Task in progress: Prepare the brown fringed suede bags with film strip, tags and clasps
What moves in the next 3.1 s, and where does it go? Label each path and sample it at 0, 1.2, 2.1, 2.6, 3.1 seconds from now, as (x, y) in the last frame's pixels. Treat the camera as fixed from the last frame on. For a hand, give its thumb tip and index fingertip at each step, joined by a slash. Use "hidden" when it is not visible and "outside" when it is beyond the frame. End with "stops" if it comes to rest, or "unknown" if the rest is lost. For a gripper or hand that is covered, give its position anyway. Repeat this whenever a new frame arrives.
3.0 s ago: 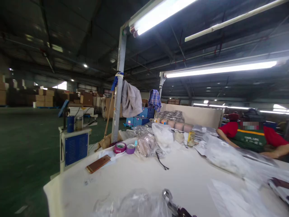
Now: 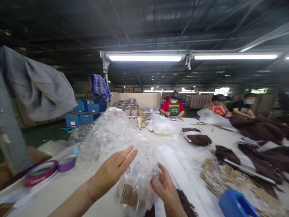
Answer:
large clear plastic bag: (124, 154) (141, 190) (190, 139) (232, 151) (242, 156)
left hand: (121, 159)/(135, 151) outside (247, 70)/(246, 73) (238, 95)/(236, 98) (243, 98)/(241, 99)
right hand: (153, 178)/(154, 166) (214, 206)/(209, 211) (279, 128)/(278, 139) outside outside

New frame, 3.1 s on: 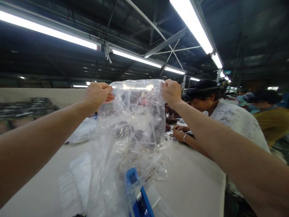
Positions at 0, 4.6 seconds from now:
right hand: (162, 83)/(161, 89) outside

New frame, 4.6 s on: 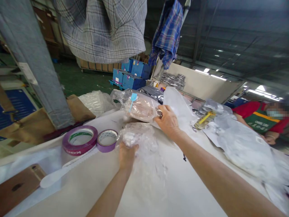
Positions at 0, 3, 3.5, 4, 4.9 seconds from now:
filled clear bag with blue label: (139, 107) (143, 133) stops
left hand: (135, 145)/(130, 142) outside unknown

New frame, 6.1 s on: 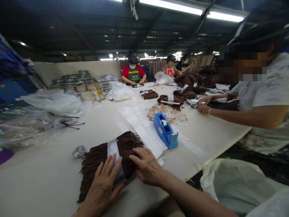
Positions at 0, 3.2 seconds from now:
left hand: (118, 180)/(119, 160) (139, 158)/(127, 156)
right hand: (139, 169)/(130, 158) (221, 189)/(219, 175)

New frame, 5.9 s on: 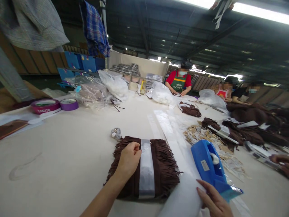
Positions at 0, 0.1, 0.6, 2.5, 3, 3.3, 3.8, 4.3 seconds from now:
brown fringed suede bag: (144, 169) (145, 168) (145, 165) (145, 161) stops
translucent film strip: (146, 169) (146, 168) (146, 164) (146, 160) (146, 161) (145, 159) (143, 160) (142, 160)
folded white padding sheet: (184, 198) (188, 192) (192, 186) stops
right hand: (197, 186)/(196, 180) (194, 181)/(193, 174) (152, 151)/(148, 147) (153, 151)/(151, 149) (153, 153)/(152, 149) (153, 154)/(153, 150) (151, 154)/(150, 150) (154, 154)/(149, 150)

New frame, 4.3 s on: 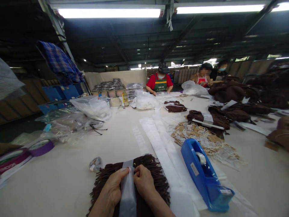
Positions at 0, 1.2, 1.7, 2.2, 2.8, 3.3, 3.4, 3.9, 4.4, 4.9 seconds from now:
brown fringed suede bag: (128, 187) (127, 197) (123, 204) (123, 201) (124, 197) (125, 193) (125, 194) (124, 194) (124, 197) (122, 200)
translucent film strip: (128, 188) (130, 187) (129, 188) (128, 185) (127, 180) (126, 179) (126, 180) (127, 179) (129, 184) (128, 184)
folded white padding sheet: (182, 204) (182, 204) (182, 204) outside outside outside outside outside hidden hidden
right hand: (139, 176)/(134, 173) (133, 178)/(133, 172) (135, 180)/(136, 172) outside/(194, 214) outside outside outside outside outside (140, 200)/(126, 195)

